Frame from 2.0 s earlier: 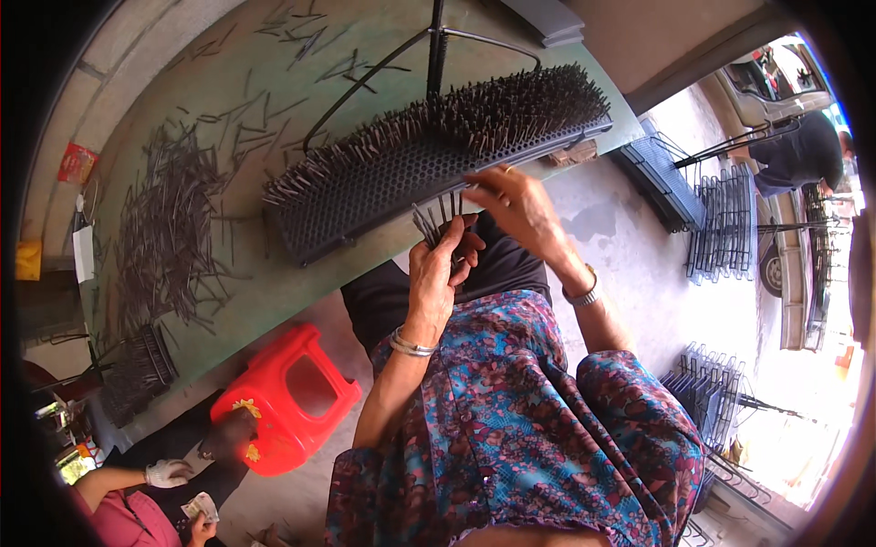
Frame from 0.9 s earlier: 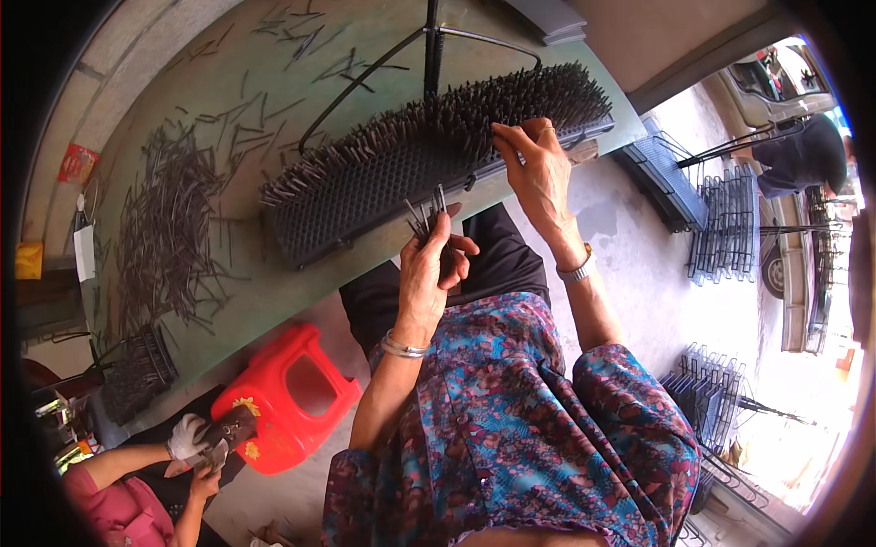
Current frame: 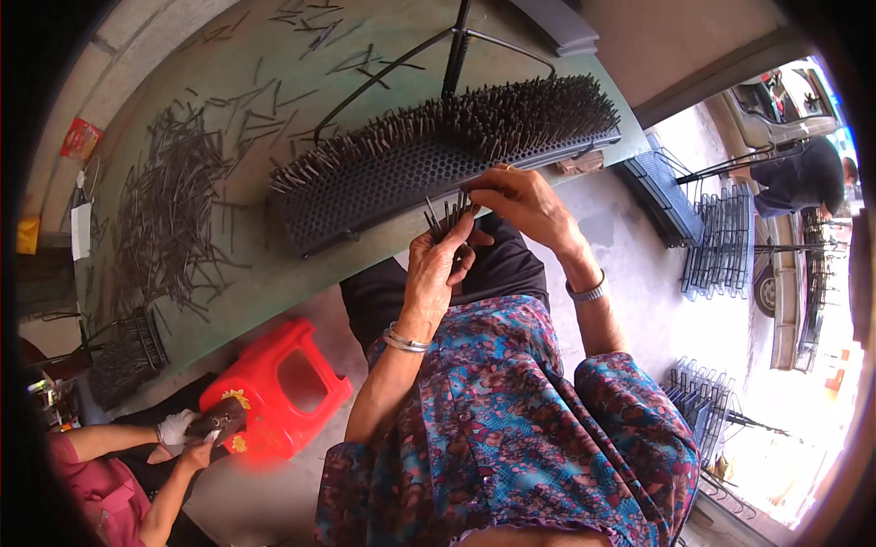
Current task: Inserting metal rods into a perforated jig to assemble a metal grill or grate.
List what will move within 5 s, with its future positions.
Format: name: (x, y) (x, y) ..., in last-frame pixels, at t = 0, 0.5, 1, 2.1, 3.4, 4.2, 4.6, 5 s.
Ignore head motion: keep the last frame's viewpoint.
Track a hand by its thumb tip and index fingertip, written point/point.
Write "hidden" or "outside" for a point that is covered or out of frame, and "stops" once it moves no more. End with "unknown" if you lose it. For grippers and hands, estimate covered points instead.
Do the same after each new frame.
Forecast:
bunch of thin dark metal rods: (446, 220) (440, 217) (434, 217) (430, 208) stops
left hand: (468, 214)/(480, 216) (462, 214)/(473, 218) (456, 217)/(466, 217) (435, 203)/(460, 211) stops
right hand: (479, 192)/(472, 180) (466, 191)/(464, 191) (458, 197)/(458, 196) (486, 124)/(491, 118) (473, 121)/(480, 117) (465, 123)/(467, 117) stops

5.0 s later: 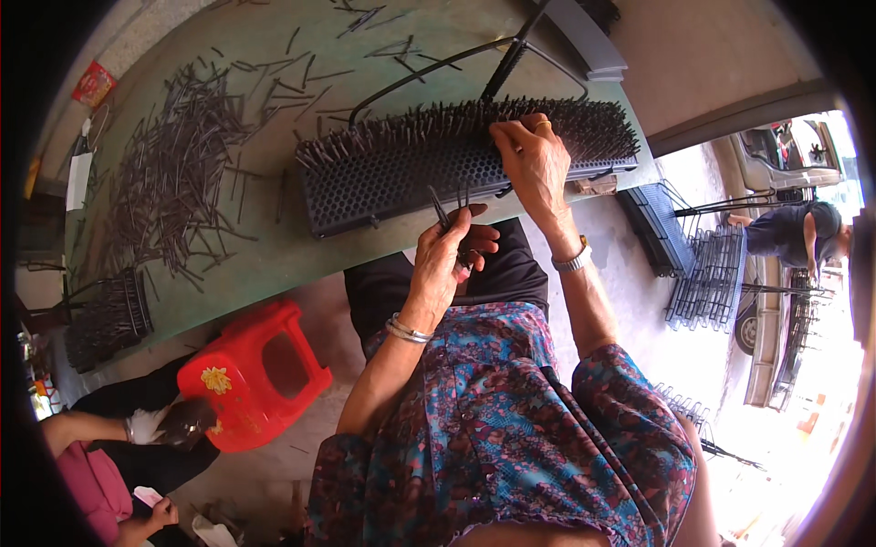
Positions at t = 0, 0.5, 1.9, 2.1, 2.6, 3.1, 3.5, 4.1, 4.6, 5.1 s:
bunch of thin dark metal rods: (450, 209) (449, 210) (458, 213) (458, 216) (440, 208) (455, 205) (465, 206) (483, 218) (469, 215) (474, 220)
left hand: (462, 206)/(482, 211) (462, 206)/(481, 211) (476, 211)/(491, 213) (472, 209)/(489, 215) (457, 203)/(471, 212) (462, 211)/(483, 221) (469, 212)/(491, 220) (484, 225)/(504, 240) (476, 223)/(500, 234) (483, 228)/(506, 245)
right hand: (497, 133)/(500, 127) (493, 135)/(496, 122) (481, 194)/(477, 188) (490, 196)/(486, 190) (530, 143)/(532, 139) (515, 143)/(516, 137) (507, 154)/(510, 140) (495, 209)/(489, 205) (543, 154)/(545, 148) (539, 154)/(539, 149)

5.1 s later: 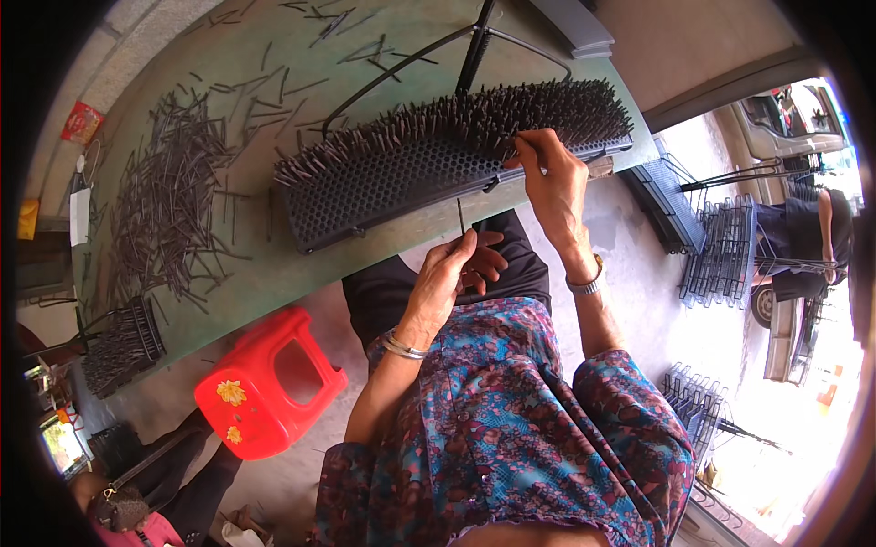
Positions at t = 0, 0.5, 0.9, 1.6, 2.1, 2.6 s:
bunch of thin dark metal rods: (461, 219) (478, 215) (484, 224) hidden hidden hidden
left hand: (471, 228)/(498, 241) (486, 226)/(508, 241) (494, 230)/(510, 242) (323, 244)/(341, 234) (286, 235)/(284, 228) (284, 225)/(281, 222)
right hand: (523, 144)/(523, 139) (496, 148)/(498, 139) (496, 206)/(492, 195) (525, 148)/(530, 142) (505, 155)/(507, 148) (465, 187)/(438, 196)

